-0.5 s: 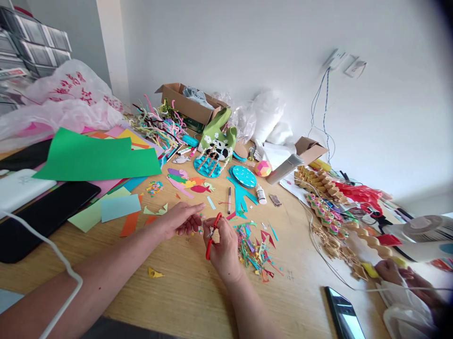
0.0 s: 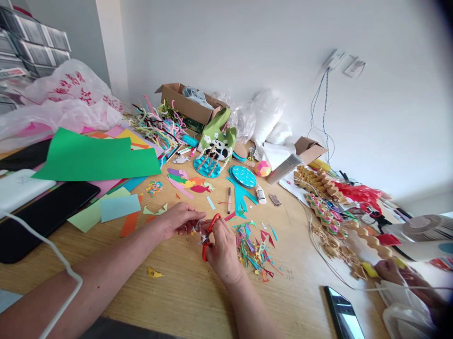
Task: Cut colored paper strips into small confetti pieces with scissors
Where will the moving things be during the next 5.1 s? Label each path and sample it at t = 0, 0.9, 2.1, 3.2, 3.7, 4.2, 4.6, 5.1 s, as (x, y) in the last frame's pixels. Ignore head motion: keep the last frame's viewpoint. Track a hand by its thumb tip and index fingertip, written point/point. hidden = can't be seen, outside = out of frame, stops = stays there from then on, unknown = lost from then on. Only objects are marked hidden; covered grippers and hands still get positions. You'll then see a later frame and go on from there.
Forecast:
small light blue paper strip: (199, 226) (196, 200) (202, 213) stops
left hand: (210, 212)/(199, 224) (201, 203)/(196, 205) (206, 210)/(203, 214) (206, 213)/(204, 217) stops
right hand: (212, 238)/(202, 234) (200, 229)/(207, 237) (198, 227)/(206, 238) stops

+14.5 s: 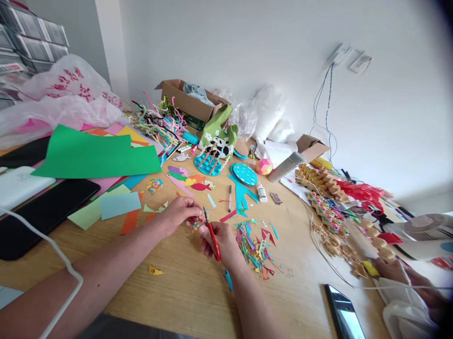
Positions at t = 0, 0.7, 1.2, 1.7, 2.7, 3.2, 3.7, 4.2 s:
red-handled scissors: (212, 234) (211, 235) (216, 231) (228, 226) (230, 226) (224, 226) (210, 234) (210, 234)
left hand: (203, 213)/(201, 214) (201, 212)/(201, 212) (204, 209)/(200, 211) (204, 216)/(202, 218) (205, 215)/(202, 215) (203, 204)/(203, 204) (203, 204)/(201, 198) (205, 207)/(203, 200)
right hand: (196, 229)/(203, 239) (195, 230)/(203, 240) (202, 223)/(208, 233) (212, 215)/(217, 220) (218, 213)/(221, 216) (210, 215)/(210, 223) (195, 225)/(196, 237) (194, 226)/(195, 236)

